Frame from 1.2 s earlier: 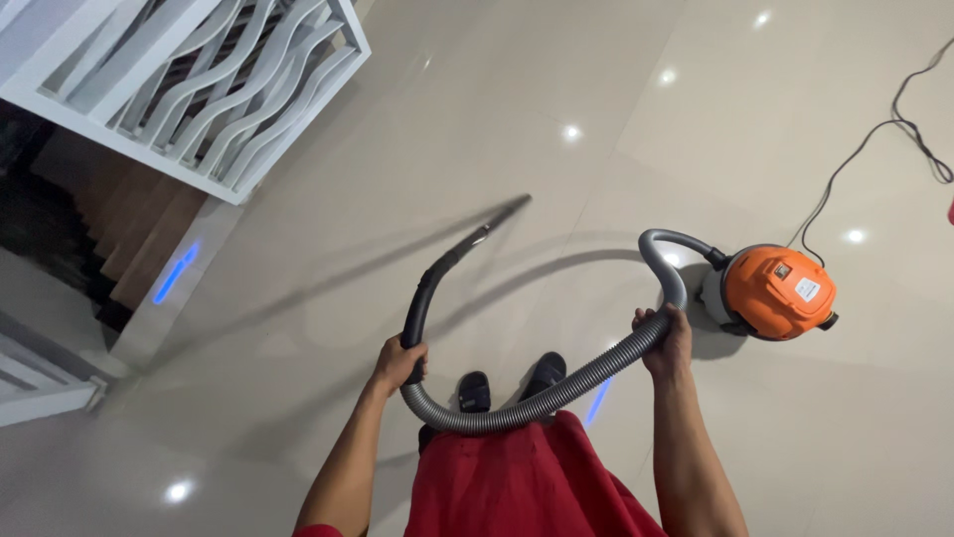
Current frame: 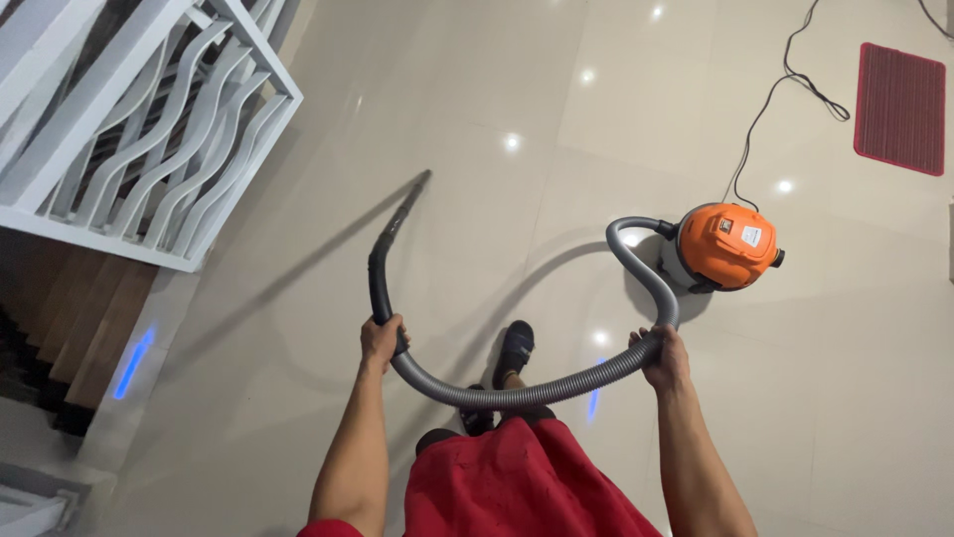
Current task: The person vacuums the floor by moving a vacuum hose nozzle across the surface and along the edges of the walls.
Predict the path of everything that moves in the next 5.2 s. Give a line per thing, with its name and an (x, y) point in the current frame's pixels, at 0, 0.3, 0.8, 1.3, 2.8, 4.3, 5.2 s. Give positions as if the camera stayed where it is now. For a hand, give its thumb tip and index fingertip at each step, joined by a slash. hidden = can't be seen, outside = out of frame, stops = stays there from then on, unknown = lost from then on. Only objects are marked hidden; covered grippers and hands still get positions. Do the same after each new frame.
gray vacuum hose with black nozzle: (499, 398) (504, 426) (481, 390) (471, 405) (500, 330) (510, 289) (514, 248)
left hand: (401, 318)/(401, 324) (429, 327)/(428, 333) (385, 307)/(384, 313) (409, 315)/(408, 321) (412, 263)/(412, 268) (441, 223)/(442, 230) (438, 187)/(438, 194)
right hand: (655, 326)/(651, 326) (638, 326)/(636, 326) (651, 341)/(645, 340) (658, 307)/(651, 309) (681, 293)/(665, 294) (634, 256)/(626, 264) (643, 242)/(631, 247)

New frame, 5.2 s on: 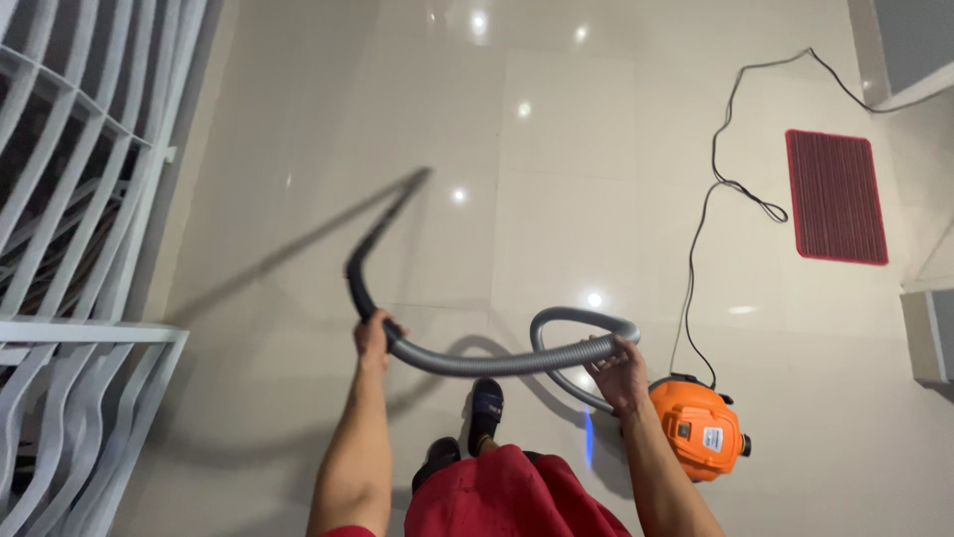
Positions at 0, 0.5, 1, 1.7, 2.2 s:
gray vacuum hose with black nozzle: (484, 365) (476, 360) (487, 350) (445, 361) (398, 367)
left hand: (386, 311)/(388, 317) (372, 306)/(373, 312) (372, 307)/(373, 312) (329, 321)/(333, 325) (259, 323)/(261, 326)
right hand: (617, 339)/(604, 333) (628, 332)/(614, 327) (666, 328)/(647, 326) (582, 283)/(566, 284) (525, 335)/(517, 340)

